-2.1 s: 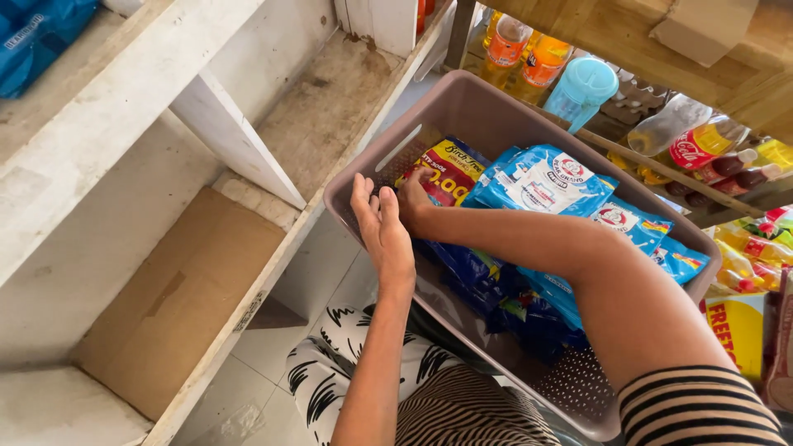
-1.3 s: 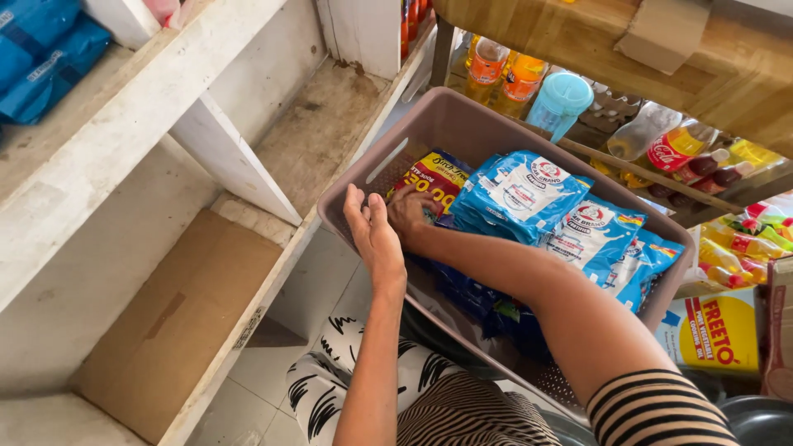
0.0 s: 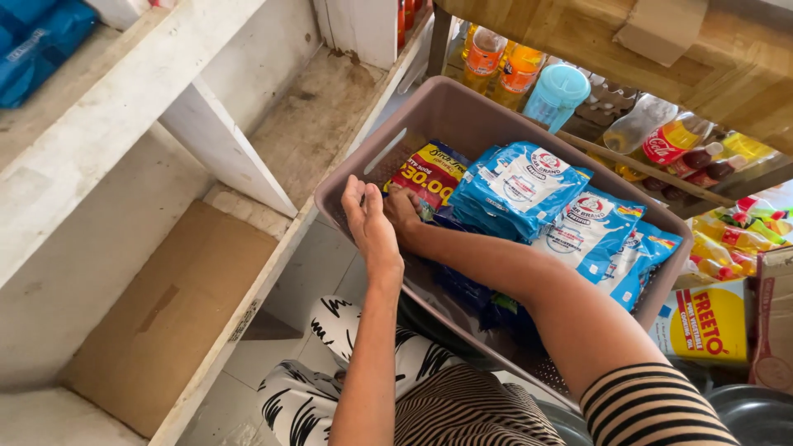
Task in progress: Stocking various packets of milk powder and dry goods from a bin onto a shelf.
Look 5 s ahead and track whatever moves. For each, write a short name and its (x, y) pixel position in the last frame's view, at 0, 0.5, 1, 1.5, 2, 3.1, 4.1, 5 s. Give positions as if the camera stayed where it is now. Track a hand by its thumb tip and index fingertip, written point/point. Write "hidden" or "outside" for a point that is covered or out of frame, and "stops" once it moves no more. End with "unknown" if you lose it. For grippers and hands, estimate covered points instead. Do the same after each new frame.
Birch Tree milk powder packet (yellow, red and blue): (428, 178) (424, 182) (409, 188) (379, 199) (408, 215) (369, 176) (238, 245) (202, 303)
left hand: (368, 187)/(353, 176) (363, 189)/(349, 178) (359, 194)/(351, 185) (337, 185)/(388, 181) (354, 207)/(385, 185) (338, 220)/(262, 180) (239, 316)/(149, 249) (165, 339)/(89, 310)
right hand: (390, 220)/(399, 217) (395, 224)/(400, 228) (401, 186)/(405, 179) (415, 211)/(423, 201) (421, 159)/(423, 133) (408, 167)/(400, 148) unknown

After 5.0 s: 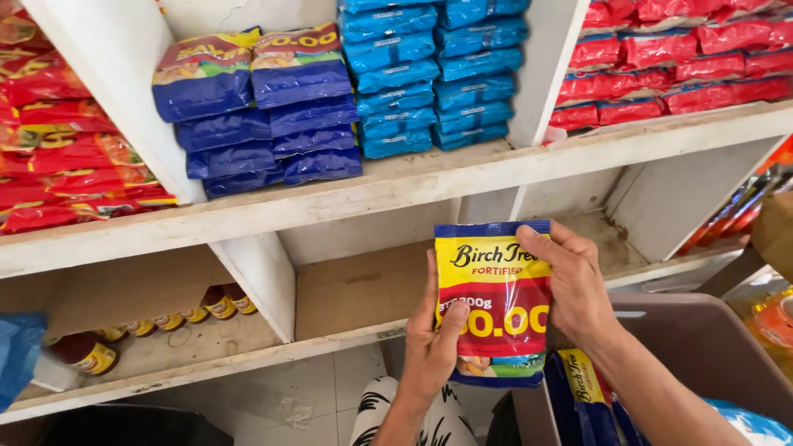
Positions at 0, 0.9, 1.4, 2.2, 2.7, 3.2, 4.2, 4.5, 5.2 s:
Birch Tree milk powder packet (yellow, red and blue): (493, 304) (456, 288) (459, 297) (443, 267) (425, 257) (409, 260) (360, 218) (329, 193) (187, 59)
left hand: (463, 304)/(435, 255) (412, 236)/(419, 253) (422, 248)/(419, 238) (436, 281)/(394, 240) (413, 274)/(382, 236) (401, 275)/(379, 245) (355, 268)/(322, 231) (337, 249)/(291, 206) (193, 87)/(160, 59)
right hand: (528, 230)/(516, 231) (473, 278)/(472, 237) (474, 263)/(473, 256) (478, 233)/(492, 196) (442, 285)/(460, 258) (440, 271)/(441, 262) (407, 297)/(439, 218) (387, 271)/(385, 218) (257, 105)/(256, 50)

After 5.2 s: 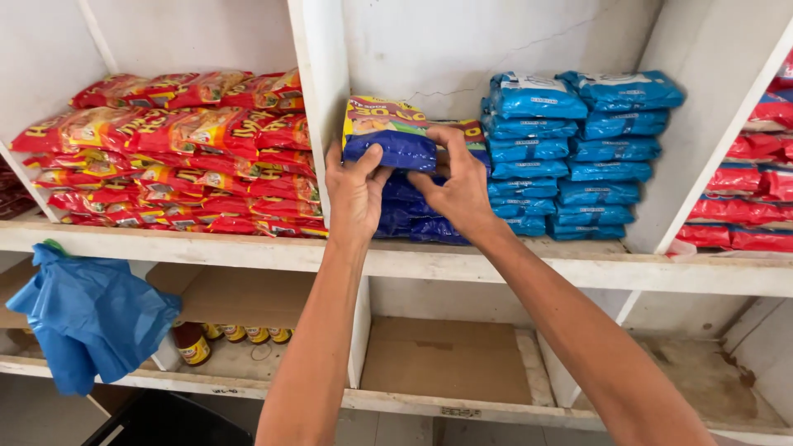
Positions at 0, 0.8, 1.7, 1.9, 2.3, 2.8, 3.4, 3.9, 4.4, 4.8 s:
Birch Tree milk powder packet (yellow, red and blue): (388, 133) (379, 114) (389, 112) (382, 112) (377, 116) (376, 123) (527, 189) hidden hidden hidden
left hand: (375, 150)/(353, 126) (407, 182)/(381, 134) (411, 124)/(410, 102) (435, 119)/(431, 108) (442, 137)/(422, 112) (433, 132)/(426, 114) (613, 416)/(629, 381) outside outside outside
right hand: (415, 170)/(430, 131) (406, 134)/(407, 115) (432, 178)/(435, 129) (448, 192)/(449, 149) (483, 246)/(476, 214) (537, 294)/(531, 262) (670, 439)/(663, 394) outside outside outside

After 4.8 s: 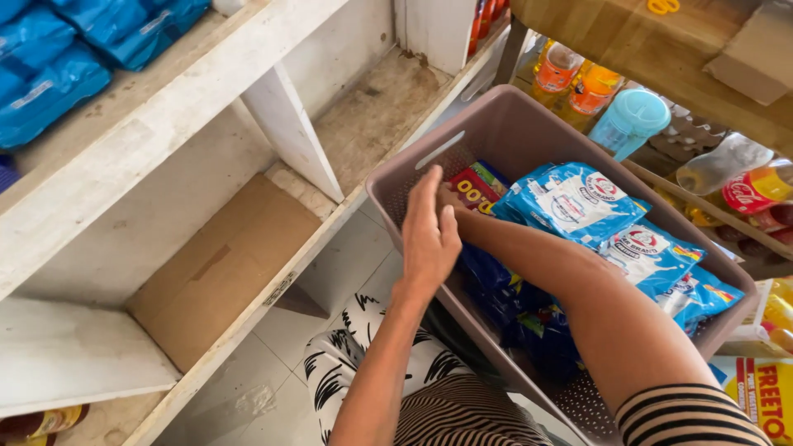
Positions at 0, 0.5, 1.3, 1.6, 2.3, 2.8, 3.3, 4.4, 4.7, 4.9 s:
Birch Tree milk powder packet (yellow, red and blue): (477, 190) (470, 188) (454, 179) (432, 179) (422, 169) (393, 172) (341, 185) (271, 213) (242, 219) (224, 233)
left hand: (445, 209)/(433, 169) (427, 204)/(395, 169) (445, 192)/(397, 163) (451, 201)/(427, 177) (424, 199)/(375, 161) (443, 218)/(350, 161) (378, 219)/(283, 171) (321, 262)/(266, 217) (302, 269)/(245, 223) (278, 281)/(214, 235)
right hand: (436, 218)/(433, 212) (431, 219)/(437, 216) (471, 150)/(462, 144) (438, 134)/(435, 120) (479, 145)/(446, 131) (448, 175)/(432, 112) (395, 216)/(397, 147) (341, 227)/(337, 158) (318, 211)/(314, 149) (310, 230)/(302, 158)

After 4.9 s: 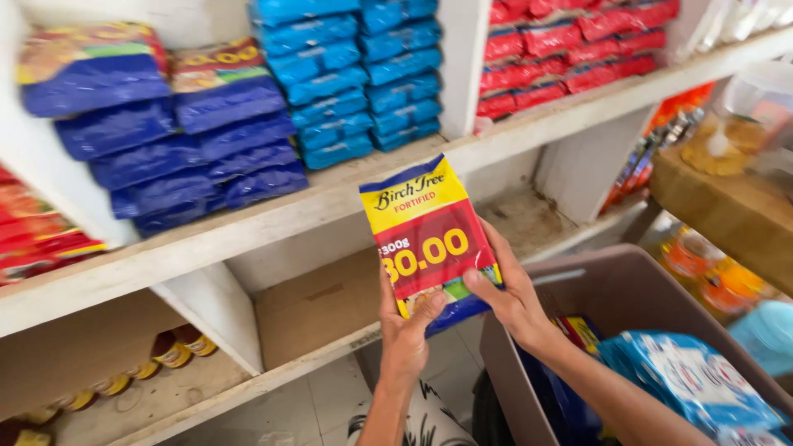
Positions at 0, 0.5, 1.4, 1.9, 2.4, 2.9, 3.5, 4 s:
Birch Tree milk powder packet (yellow, red and blue): (429, 245) (351, 205) (193, 53) (193, 50) (193, 50) (199, 48) (184, 31) (189, 28)
left hand: (439, 294)/(399, 247) (360, 265)/(308, 209) (156, 52)/(154, 38) (143, 101)/(117, 38) (177, 128)/(131, 42) (170, 103)/(138, 44) (165, 95)/(135, 50) (127, 84)/(108, 46)
right hand: (472, 270)/(480, 222) (401, 277)/(399, 225) (243, 94)/(233, 39) (244, 86)/(216, 48) (249, 99)/(205, 62) (232, 114)/(156, 77) (221, 84)/(139, 41) (224, 72)/(151, 35)

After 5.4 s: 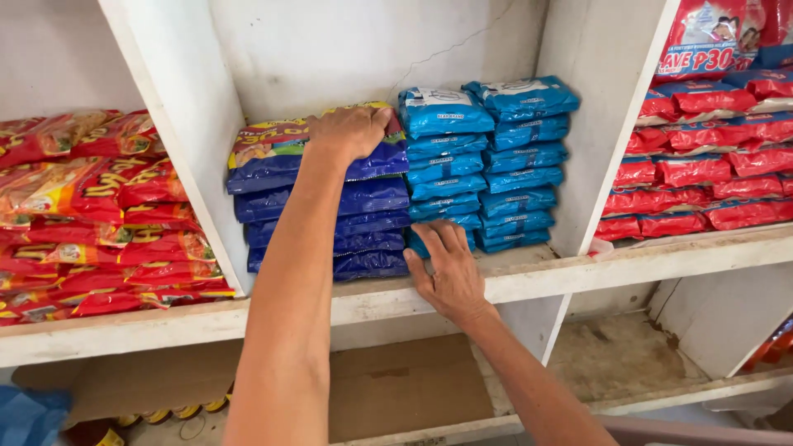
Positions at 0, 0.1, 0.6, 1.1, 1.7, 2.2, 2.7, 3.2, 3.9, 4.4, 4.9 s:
left hand: (386, 112)/(369, 124) (387, 113)/(377, 112) (343, 98)/(335, 106) (321, 118)/(306, 120) (402, 307)/(386, 266) (453, 321)/(449, 283) outside (567, 434)/outside outside/(648, 435) outside/(642, 428) outside/(644, 430)
right hand: (409, 253)/(415, 226) (406, 257)/(414, 230) (402, 263)/(410, 234) (400, 262)/(407, 235) (437, 267)/(431, 249) (569, 280)/(528, 272) (593, 332)/(565, 320) outside/(569, 407) outside outside outside

